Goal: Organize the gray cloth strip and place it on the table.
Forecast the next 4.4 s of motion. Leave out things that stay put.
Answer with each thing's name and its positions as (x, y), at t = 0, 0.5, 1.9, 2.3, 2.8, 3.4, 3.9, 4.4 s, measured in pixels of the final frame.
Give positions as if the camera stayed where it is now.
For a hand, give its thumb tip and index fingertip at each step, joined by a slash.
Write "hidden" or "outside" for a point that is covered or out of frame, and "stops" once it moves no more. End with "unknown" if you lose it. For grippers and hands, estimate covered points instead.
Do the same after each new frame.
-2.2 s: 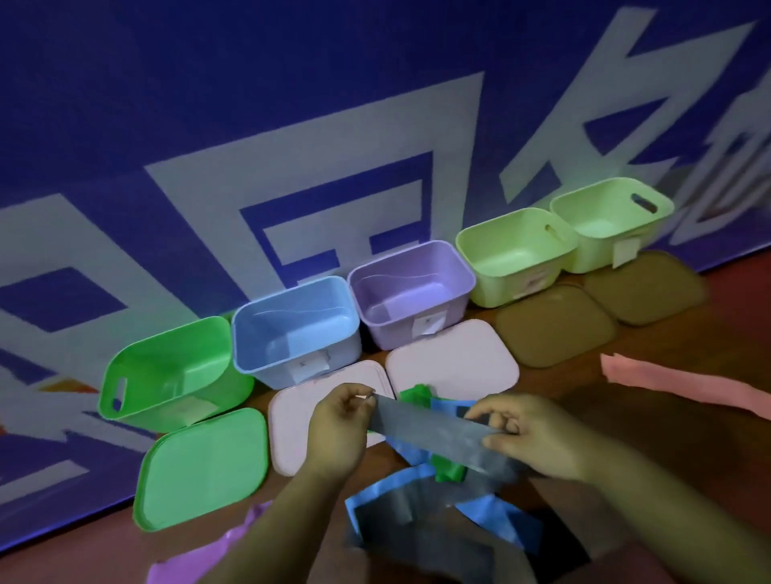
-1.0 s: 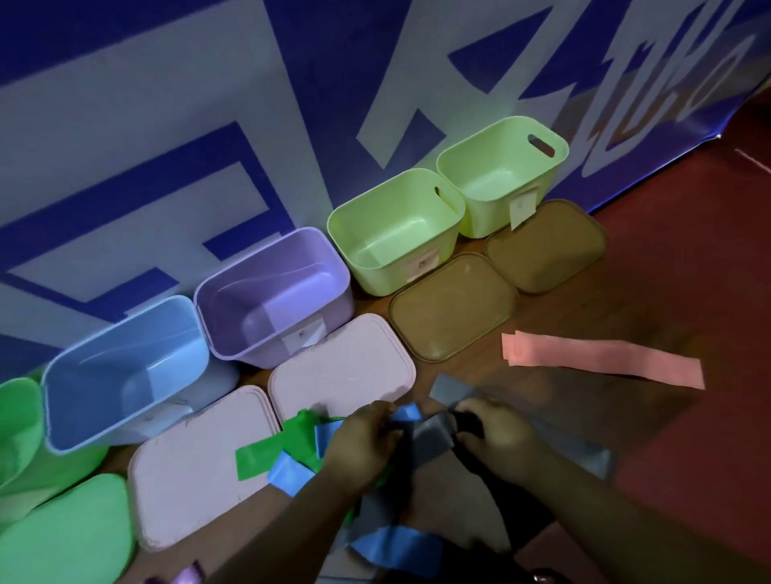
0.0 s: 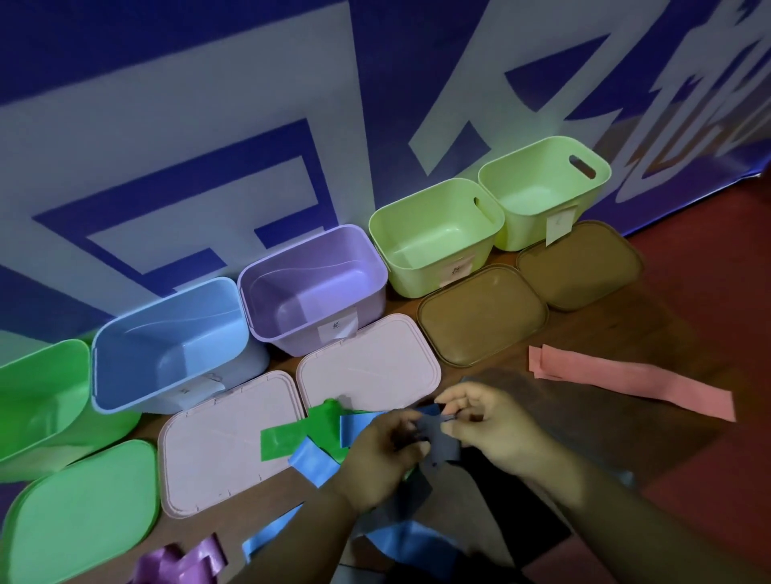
gray cloth strip: (438, 440) (392, 475) (529, 431) (521, 413) (537, 434) stops
gray cloth strip: (404, 497) (404, 497) (404, 497) (404, 497) (404, 497) (360, 518) (352, 524) (349, 516)
left hand: (425, 447)/(426, 424) (362, 458)/(362, 455) (451, 378)/(461, 374) (457, 388)/(462, 377) (323, 488)/(320, 471) (315, 550)/(318, 519) (301, 554)/(304, 532) (279, 559)/(282, 537)
right hand: (445, 429)/(440, 407) (415, 458)/(404, 430) (607, 485)/(593, 445) (588, 461)/(575, 436) (431, 490)/(422, 471) (392, 509)/(385, 490) (402, 510)/(391, 497) (409, 480)/(397, 477)

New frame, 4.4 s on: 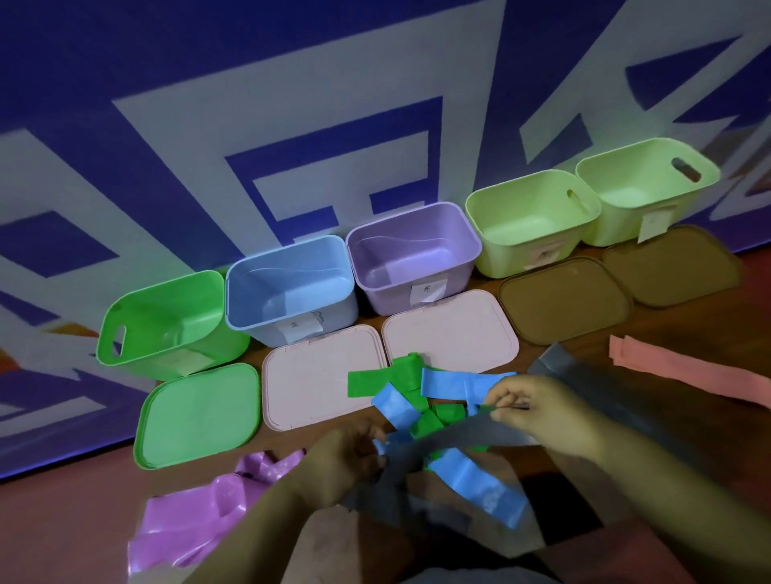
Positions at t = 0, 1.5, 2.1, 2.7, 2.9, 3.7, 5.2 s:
gray cloth strip: (434, 446) (618, 408) (618, 408) (618, 408) (618, 408) (618, 408) hidden
gray cloth strip: (428, 515) (428, 515) (394, 511) (384, 490) (403, 480) (632, 412) (622, 413)
left hand: (376, 464)/(379, 447) (381, 460)/(390, 440) (336, 499)/(341, 455) (312, 509)/(313, 497) (330, 502)/(325, 489) (552, 375)/(564, 374) (386, 475)/(373, 437)
right hand: (498, 418)/(489, 411) (513, 484)/(511, 472) (459, 544)/(451, 517) (457, 500)/(448, 483) (482, 485)/(478, 467) (736, 455)/(736, 445) (497, 504)/(494, 483)

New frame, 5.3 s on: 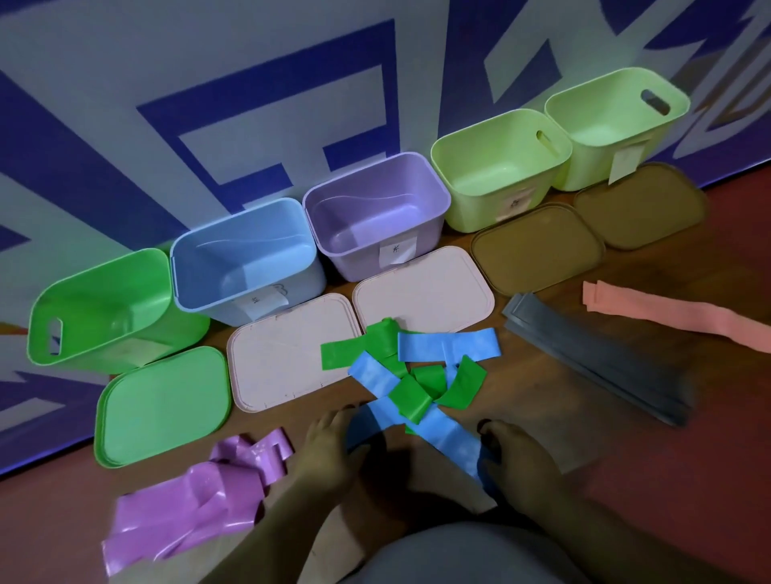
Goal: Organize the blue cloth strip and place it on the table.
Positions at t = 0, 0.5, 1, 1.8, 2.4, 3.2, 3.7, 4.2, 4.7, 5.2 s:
blue cloth strip: (443, 434) (447, 436) (453, 450) (395, 475) (350, 524) (359, 516) (359, 516) (359, 516) (359, 516) hidden
blue cloth strip: (376, 417) (376, 417) (376, 417) (376, 417) (376, 417) (376, 417) (378, 426) (354, 416) (329, 453) (368, 503)
left hand: (367, 446)/(353, 407) (376, 481)/(364, 421) (383, 491)/(367, 425) (373, 482)/(372, 466) (287, 555)/(294, 535) (308, 503)/(310, 481) (329, 449)/(325, 420) (271, 431)/(272, 413) (221, 516)/(215, 491) (256, 560)/(266, 545)
right hand: (486, 459)/(482, 445) (488, 470)/(487, 452) (496, 452)/(489, 427) (425, 430)/(412, 425) (414, 479)/(409, 470) (425, 450)/(422, 438) (400, 403)/(386, 388) (388, 410)/(367, 389) (355, 441)/(333, 427) (389, 483)/(370, 481)

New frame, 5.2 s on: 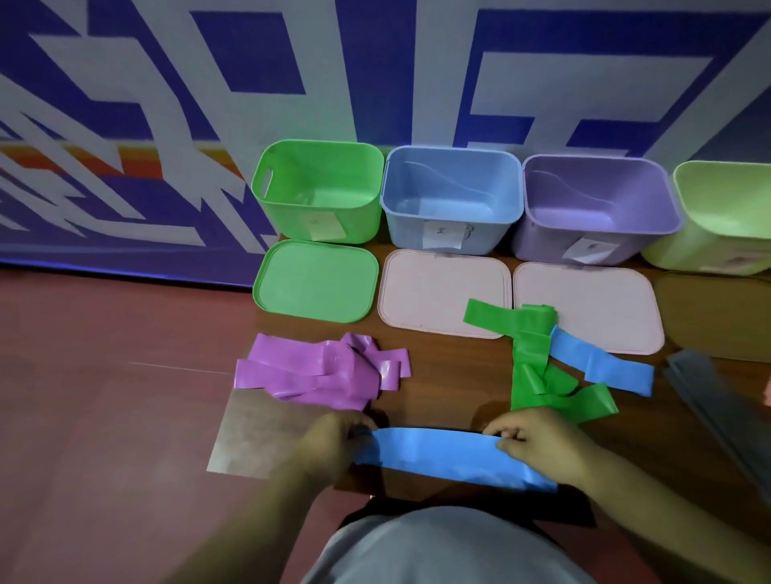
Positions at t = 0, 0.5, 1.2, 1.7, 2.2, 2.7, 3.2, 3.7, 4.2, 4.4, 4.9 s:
blue cloth strip: (448, 455) (473, 465) (473, 465) (473, 465) (473, 465) (473, 465) hidden hidden hidden hidden hidden
blue cloth strip: (601, 364) (601, 364) (596, 349) (602, 355) (689, 327) (607, 385) (456, 456) (463, 455) (453, 463) stops
left hand: (361, 442)/(376, 436) (422, 415)/(427, 392) (562, 344)/(559, 321) (561, 333)/(562, 322) (667, 351)/(683, 335) (571, 393)/(589, 368) (406, 443)/(418, 431) (413, 448)/(420, 422) (491, 422)/(495, 399) (531, 409)/(533, 389) (565, 382)/(564, 363)
right hand: (501, 447)/(485, 436) (526, 422)/(516, 408) (628, 367)/(618, 357) (639, 359)/(631, 345) (718, 323)/(747, 288) (699, 375)/(711, 339) (529, 464)/(529, 439) (537, 477)/(545, 455) (592, 440)/(597, 423) (618, 421)/(621, 404) (613, 407)/(611, 400)

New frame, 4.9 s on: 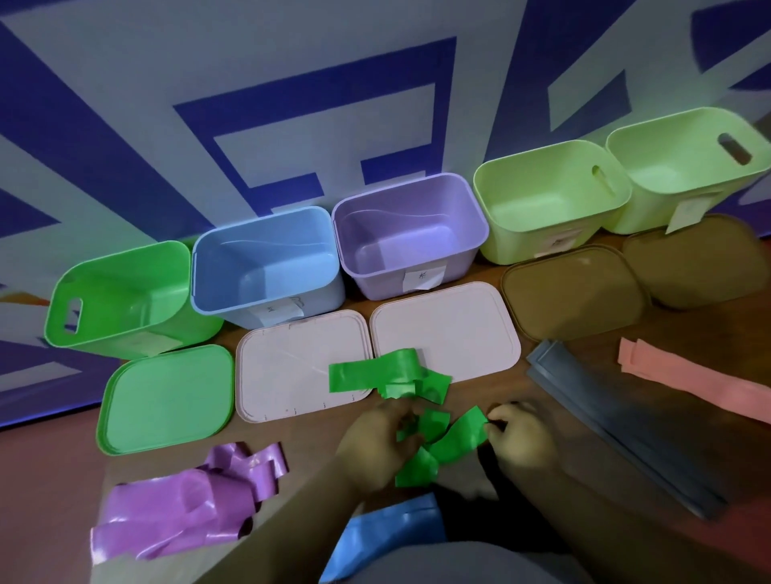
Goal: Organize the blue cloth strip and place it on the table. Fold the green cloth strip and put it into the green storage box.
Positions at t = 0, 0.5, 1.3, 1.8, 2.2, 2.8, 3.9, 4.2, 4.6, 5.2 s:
green cloth strip: (458, 436) (424, 437) (373, 453) (327, 451) (315, 444) (307, 437) (163, 558) (151, 564) (165, 534) (213, 501)
green cloth strip: (376, 371) (376, 371) (376, 371) (347, 376) (346, 379) (352, 376) (229, 553) (172, 579) (185, 536) (218, 505)
left hand: (421, 435)/(419, 411) (390, 443)/(389, 413) (336, 440)/(336, 445) (278, 413)/(280, 413) (263, 398)/(265, 397) (249, 388)/(251, 387) (69, 503)/(79, 501) (24, 538)/(23, 545) (41, 508)/(74, 489) (115, 485)/(122, 436)
right hand: (488, 429)/(487, 421) (446, 437)/(442, 437) (414, 432)/(408, 427) (350, 371)/(347, 364) (336, 368)/(329, 357) (332, 357)/(323, 356) (187, 511)/(117, 536) (127, 512)/(71, 550) (150, 467)/(74, 526) (176, 441)/(137, 457)

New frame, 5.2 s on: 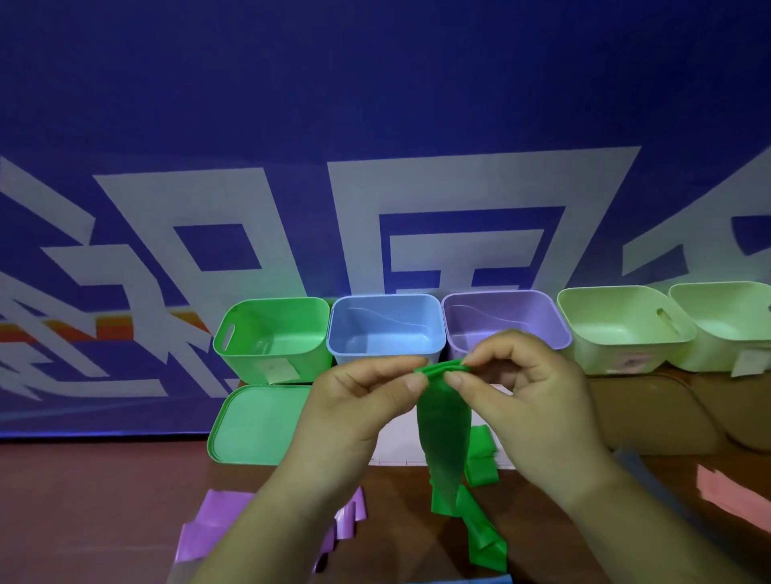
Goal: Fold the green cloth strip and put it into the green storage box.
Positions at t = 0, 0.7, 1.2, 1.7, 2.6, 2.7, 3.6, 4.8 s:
green cloth strip: (438, 434) (439, 439) (426, 452) (415, 461) (418, 452) (422, 449) (429, 448) (441, 482)
green cloth strip: (446, 434) (444, 428) (431, 438) (420, 442) (423, 433) (428, 430) (435, 440) (448, 484)
green cloth strip: (482, 455) (482, 455) (482, 455) (475, 446) (471, 439) (468, 432) (460, 396) (458, 473)
left hand: (431, 384)/(426, 364) (427, 408)/(429, 393) (405, 433)/(408, 429) (403, 438)/(406, 435) (412, 431)/(412, 424) (415, 426)/(416, 424) (440, 411)/(431, 386) (442, 429)/(436, 397)
right hand: (446, 377)/(464, 362) (448, 400)/(450, 397) (475, 462)/(475, 454) (482, 463)/(485, 439) (478, 430)/(478, 425) (479, 417)/(478, 414) (460, 388)/(459, 382) (474, 424)/(461, 423)

